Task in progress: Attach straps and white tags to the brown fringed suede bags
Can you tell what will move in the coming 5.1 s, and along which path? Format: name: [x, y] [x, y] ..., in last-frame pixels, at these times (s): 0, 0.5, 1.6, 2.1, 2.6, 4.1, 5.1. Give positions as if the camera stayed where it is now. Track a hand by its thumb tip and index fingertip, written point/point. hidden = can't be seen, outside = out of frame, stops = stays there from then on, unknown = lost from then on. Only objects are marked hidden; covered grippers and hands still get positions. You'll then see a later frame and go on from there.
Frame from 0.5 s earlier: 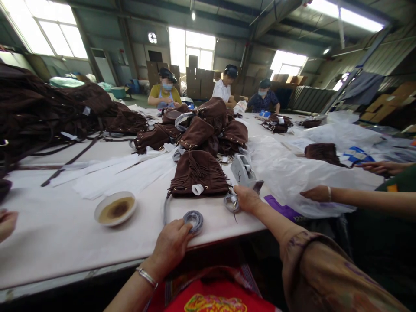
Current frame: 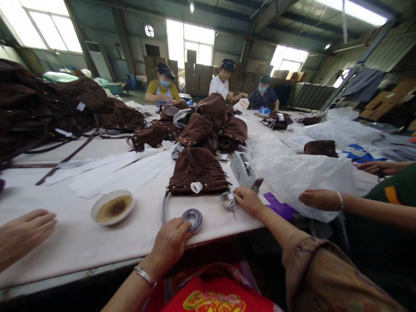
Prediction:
coiled tissue-wrapped strap: [192, 219] [191, 219] [181, 200] [181, 201] [182, 201] [201, 214] [202, 218]
left hand: [189, 231]/[191, 227] [189, 231]/[191, 227] [173, 206]/[178, 212] [172, 208]/[178, 213] [173, 208]/[178, 213] [201, 229]/[201, 227] [202, 226]/[199, 228]

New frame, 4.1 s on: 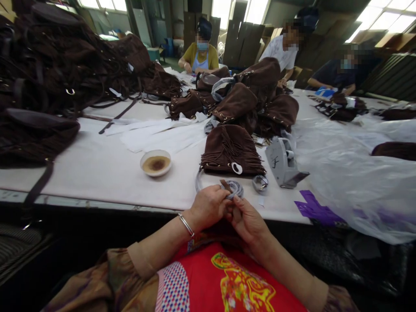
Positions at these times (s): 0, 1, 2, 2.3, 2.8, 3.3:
coiled tissue-wrapped strap: [233, 190] [232, 194] [235, 206] [239, 210] [240, 214] [240, 217]
small white paper tag: hidden [237, 216] [237, 203] [238, 208] [239, 213] [239, 215]
left hand: [232, 203]/[232, 201] [231, 201]/[226, 202] [238, 212]/[229, 217] [238, 215]/[229, 220] [238, 217]/[229, 220] [236, 223]/[231, 222]
right hand: [233, 197]/[231, 195] [234, 198]/[229, 202] [238, 201]/[237, 196] [240, 202]/[238, 199] [240, 207]/[237, 210] [240, 210]/[242, 218]

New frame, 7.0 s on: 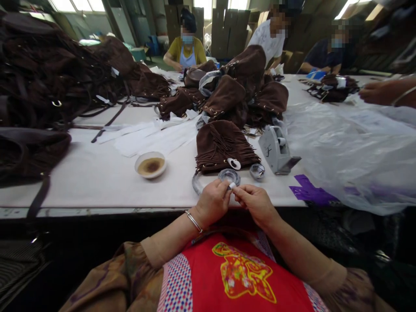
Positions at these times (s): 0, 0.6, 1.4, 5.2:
small white paper tag: [232, 185] [232, 184] [223, 180] hidden
left hand: [230, 191]/[231, 189] [229, 196]/[232, 195] [226, 182]/[226, 188] [248, 6]/[243, 19]
right hand: [233, 187]/[236, 198] [232, 186]/[237, 196] [226, 184]/[226, 189] [277, 131]/[270, 134]

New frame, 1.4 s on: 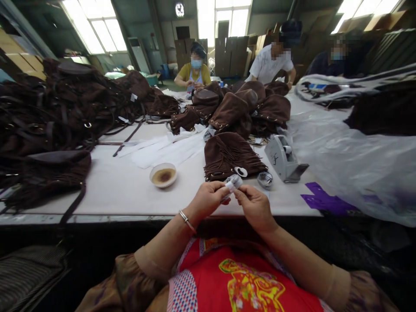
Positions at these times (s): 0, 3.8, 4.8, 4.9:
brown fringed suede bag with gold eyelets: hidden [254, 76] [230, 146] [231, 148]
left hand: [233, 188]/[234, 194] [243, 44]/[240, 53] [213, 157]/[212, 147] [213, 160]/[213, 150]
right hand: [234, 191]/[234, 196] [280, 139]/[274, 142] [249, 168]/[247, 170] [251, 170]/[247, 173]

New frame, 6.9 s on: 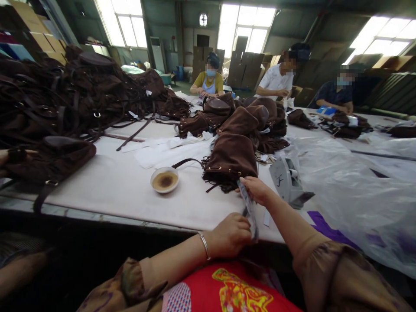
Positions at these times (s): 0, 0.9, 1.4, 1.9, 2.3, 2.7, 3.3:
long tissue-wrapped strap: [250, 211] [244, 276] [212, 270] [214, 246] [242, 229] [243, 228] [257, 226]
left hand: [249, 240]/[250, 244] [226, 187]/[224, 190] [150, 264]/[146, 275] [196, 246]/[198, 249] [235, 252]/[238, 254] [236, 249]/[240, 247] [255, 256]/[250, 250]
right hand: [239, 178]/[241, 184] [266, 284]/[259, 297] [265, 208]/[262, 205] [257, 203]/[254, 202] [260, 206]/[257, 203] [260, 203]/[259, 204] [266, 191]/[265, 193]

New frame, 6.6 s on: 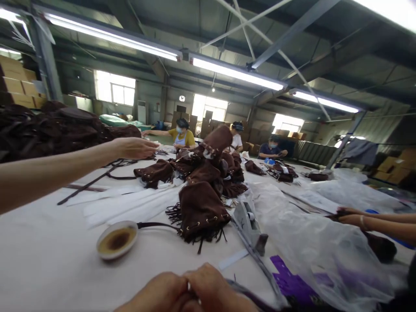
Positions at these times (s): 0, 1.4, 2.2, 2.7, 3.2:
long tissue-wrapped strap: [250, 293] [185, 283] [169, 310] [183, 264] [189, 271]
left hand: [193, 296]/[184, 311] [179, 226]/[179, 232] [159, 238]/[159, 248] [178, 280]/[176, 267] [180, 268]/[179, 271]
right hand: [186, 304]/[192, 290] [197, 298]/[193, 290] outside [196, 263]/[199, 268] [199, 280]/[192, 288]

